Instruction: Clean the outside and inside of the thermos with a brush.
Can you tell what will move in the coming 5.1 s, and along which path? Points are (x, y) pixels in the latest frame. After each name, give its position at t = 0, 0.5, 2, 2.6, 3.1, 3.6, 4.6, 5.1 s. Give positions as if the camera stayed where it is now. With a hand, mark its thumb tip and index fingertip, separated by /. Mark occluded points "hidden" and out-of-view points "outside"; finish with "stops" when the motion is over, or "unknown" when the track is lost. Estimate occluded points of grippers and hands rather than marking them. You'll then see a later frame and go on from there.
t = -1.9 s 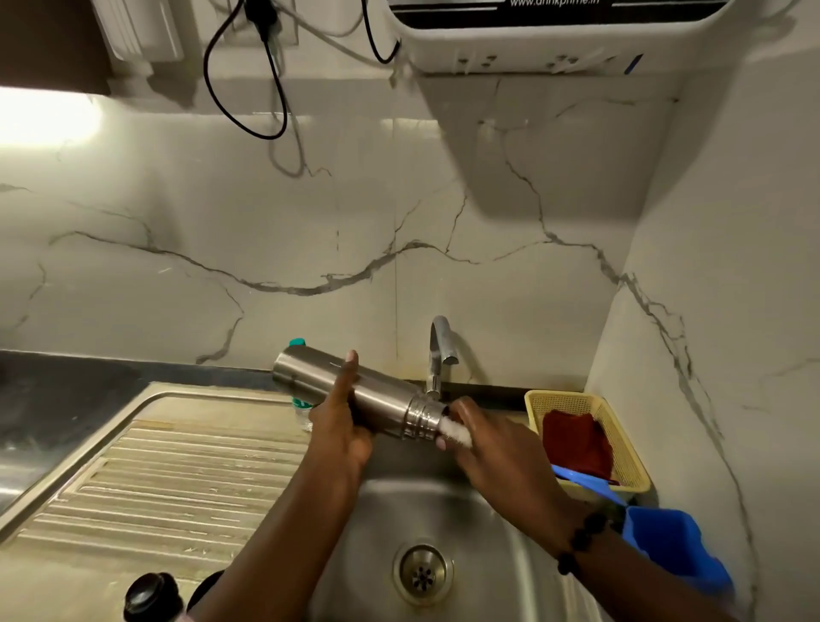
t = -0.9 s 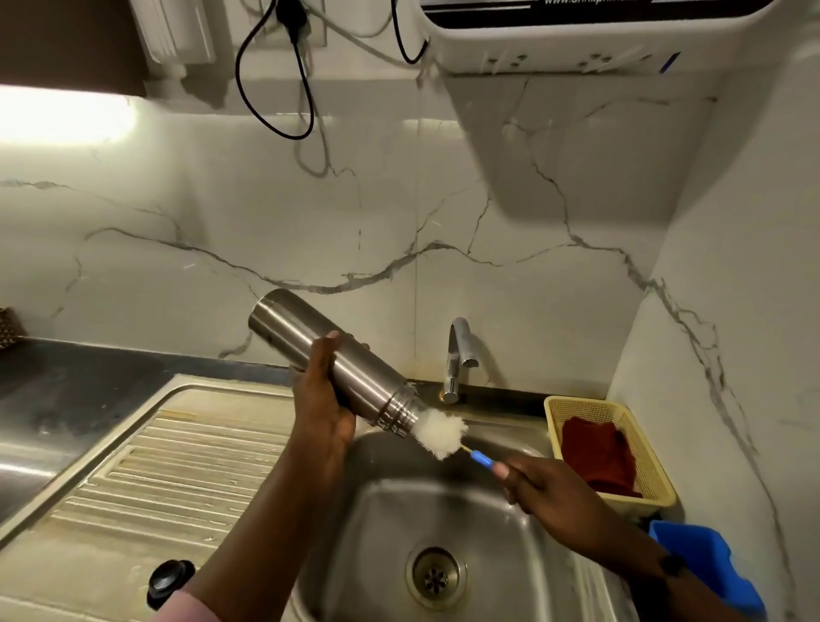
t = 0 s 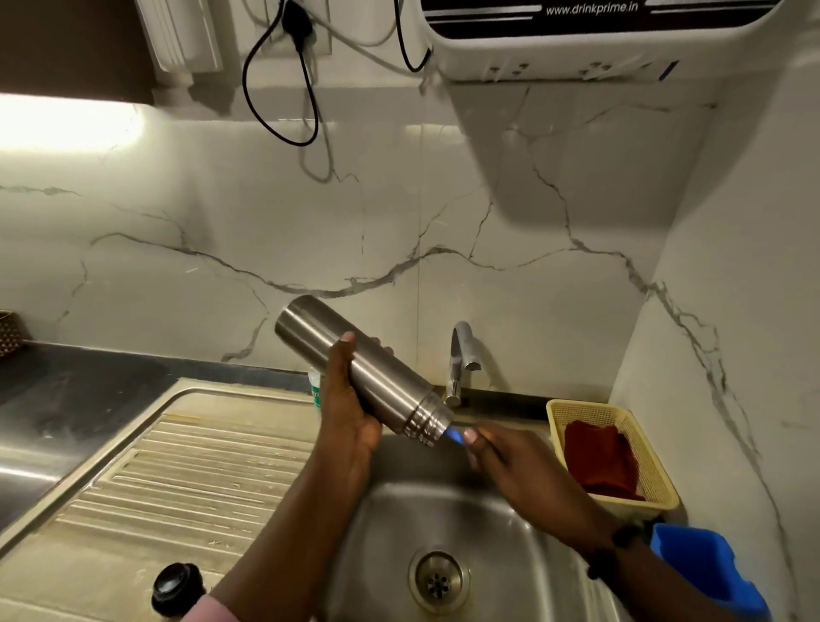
stainless steel thermos: (364, 369) (371, 363) (355, 363) (326, 367) (324, 365) (319, 346) (341, 357) (346, 336)
blue and white bottle brush: (454, 435) (460, 432) (442, 445) (447, 433) (453, 421) (454, 434) (471, 423) (490, 432)
left hand: (356, 338)/(364, 342) (364, 342)/(372, 335) (369, 338)/(371, 351) (328, 345)/(342, 348) (329, 342)/(343, 347) (323, 327)/(334, 332) (361, 342)/(363, 345) (375, 327)/(377, 322)
right hand: (473, 432)/(477, 466) (463, 442)/(466, 449) (459, 442)/(457, 480) (460, 456)/(459, 447) (472, 438)/(468, 419) (471, 428)/(465, 446) (493, 427)/(479, 427) (501, 446)/(498, 451)

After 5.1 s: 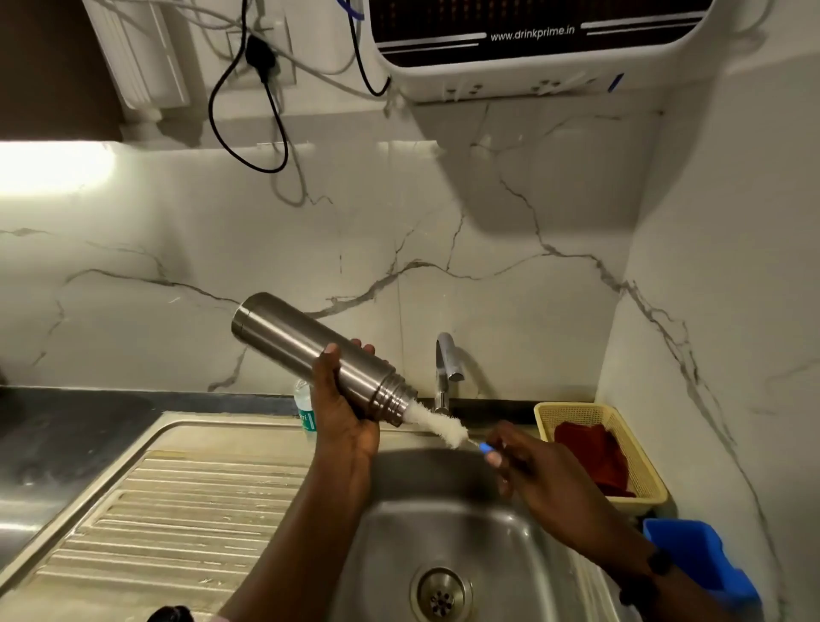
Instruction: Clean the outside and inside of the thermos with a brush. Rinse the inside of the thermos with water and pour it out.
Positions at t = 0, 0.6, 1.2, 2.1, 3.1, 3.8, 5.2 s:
stainless steel thermos: (324, 358) (313, 344) (323, 373) (356, 481) (466, 520) (460, 521) (435, 456)
blue and white bottle brush: (473, 442) (469, 460) (450, 449) (615, 449) (780, 529) (790, 537) hidden
left hand: (350, 348)/(356, 341) (330, 333)/(349, 327) (343, 359)/(356, 365) (364, 443)/(375, 455) (477, 482)/(485, 502) (492, 514)/(467, 518) (450, 493)/(427, 441)
right hand: (485, 456)/(482, 461) (489, 454)/(492, 502) (460, 451)/(458, 460) (643, 453)/(622, 442) outside/(776, 464) (554, 505)/(545, 500) (443, 398)/(435, 403)

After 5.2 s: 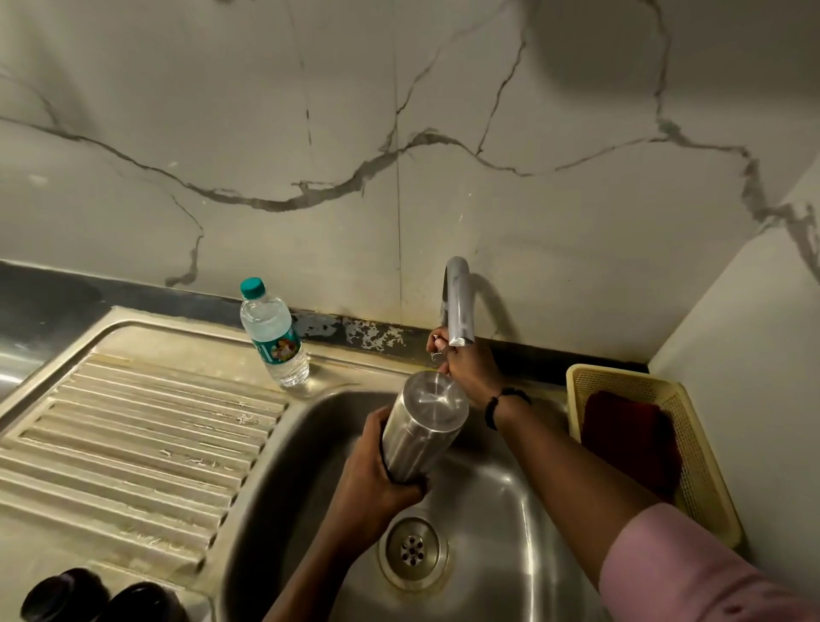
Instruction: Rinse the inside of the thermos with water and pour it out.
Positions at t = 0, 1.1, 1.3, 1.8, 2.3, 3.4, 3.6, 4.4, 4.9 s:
stainless steel thermos: (416, 436) (423, 422) (425, 421) (398, 415) (419, 410) (452, 423) (447, 407) (446, 414) (437, 389)
left hand: (429, 487)/(408, 417) (441, 474)/(420, 409) (442, 477)/(424, 411) (428, 454)/(399, 385) (427, 464)/(420, 392) (464, 362)/(428, 336) (478, 355)/(426, 338) (460, 371)/(429, 345) (466, 379)/(425, 360)
right hand: (444, 343)/(433, 347) (428, 366)/(412, 347) (428, 406)/(413, 367) (423, 354)/(450, 361) (415, 394)/(429, 342) (416, 415)/(438, 357) (434, 384)/(432, 369) (411, 417)/(424, 361) (427, 414)/(438, 377)

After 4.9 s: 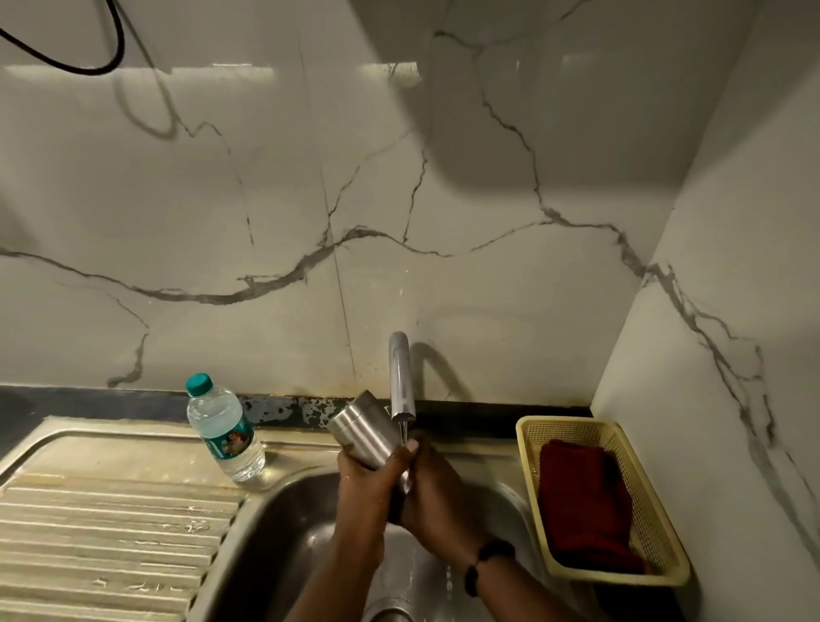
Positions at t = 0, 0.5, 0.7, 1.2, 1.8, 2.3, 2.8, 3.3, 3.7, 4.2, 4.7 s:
stainless steel thermos: (391, 464) (368, 462) (375, 470) (394, 487) (428, 526) (414, 493) (405, 520) (421, 556) (423, 544) (435, 535) (413, 519)
left hand: (416, 450)/(378, 435) (415, 457)/(389, 445) (372, 427)/(351, 424) (408, 449)/(365, 444) (393, 415)/(408, 423) (384, 441)/(417, 454) (381, 470)/(394, 483) (399, 446)/(391, 461) (420, 466)/(391, 470) (454, 480)/(425, 449) (441, 518)/(409, 454)
right hand: (383, 491)/(392, 450) (377, 513)/(395, 449) (383, 526)/(396, 459) (396, 537)/(401, 470) (407, 512)/(398, 487) (385, 516)/(407, 452) (401, 536)/(393, 485) (399, 586)/(407, 505) (405, 583)/(418, 514) (409, 581)/(429, 493) (418, 542)/(409, 492)

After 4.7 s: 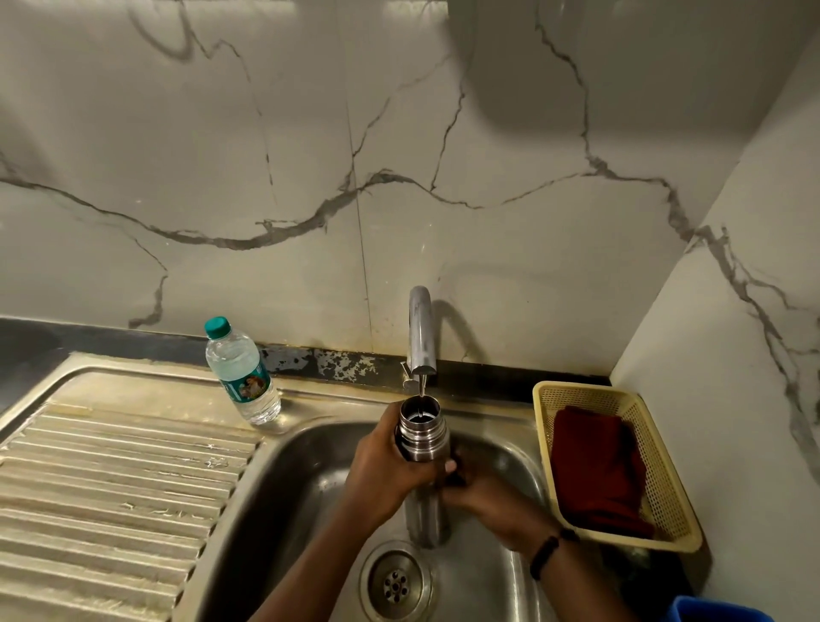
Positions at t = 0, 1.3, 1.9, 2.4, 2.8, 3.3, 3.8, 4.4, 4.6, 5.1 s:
stainless steel thermos: (425, 471) (404, 461) (403, 546) (405, 613) (408, 578) (395, 580) (427, 562) (370, 485) (349, 470) (320, 423)
left hand: (455, 471)/(426, 408) (435, 463)/(405, 404) (375, 503)/(370, 501) (350, 579)/(348, 540) outside/(412, 548) (388, 621)/(420, 567) (323, 557)/(311, 512) (400, 529)/(371, 453) (385, 514)/(351, 439) (367, 470)/(320, 392)
right hand: (429, 492)/(422, 445) (430, 416)/(425, 385) (399, 601)/(411, 514) outside/(420, 567) outside/(425, 537) outside/(409, 548) outside/(437, 533) (380, 513)/(360, 424) (326, 488)/(315, 390) (280, 456)/(314, 321)

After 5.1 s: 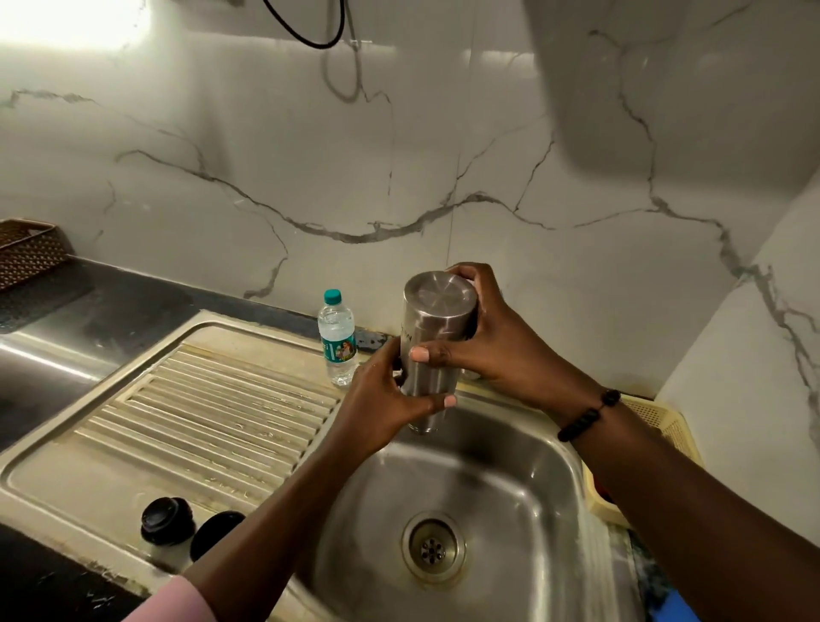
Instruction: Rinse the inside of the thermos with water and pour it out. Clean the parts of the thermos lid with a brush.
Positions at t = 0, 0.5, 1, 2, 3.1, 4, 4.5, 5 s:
stainless steel thermos: (434, 349) (442, 340) (386, 429) (249, 366) (246, 375) stops
steel and black thermos lid cup: (215, 532) (215, 532) (215, 532) (215, 532) (224, 539) (390, 510) (518, 526) (544, 535)
left hand: (454, 398)/(426, 338) (448, 401)/(420, 332) (399, 459)/(383, 405) (270, 375)/(240, 347) (196, 524)/(194, 489) (410, 548)/(390, 480) (542, 570)/(517, 507) (566, 570)/(546, 512)
right hand: (415, 357)/(441, 280) (460, 317)/(480, 274) (350, 443)/(385, 376) (285, 385)/(293, 372) (207, 573)/(213, 504) (442, 544)/(431, 520) (680, 577)/(650, 525) outside

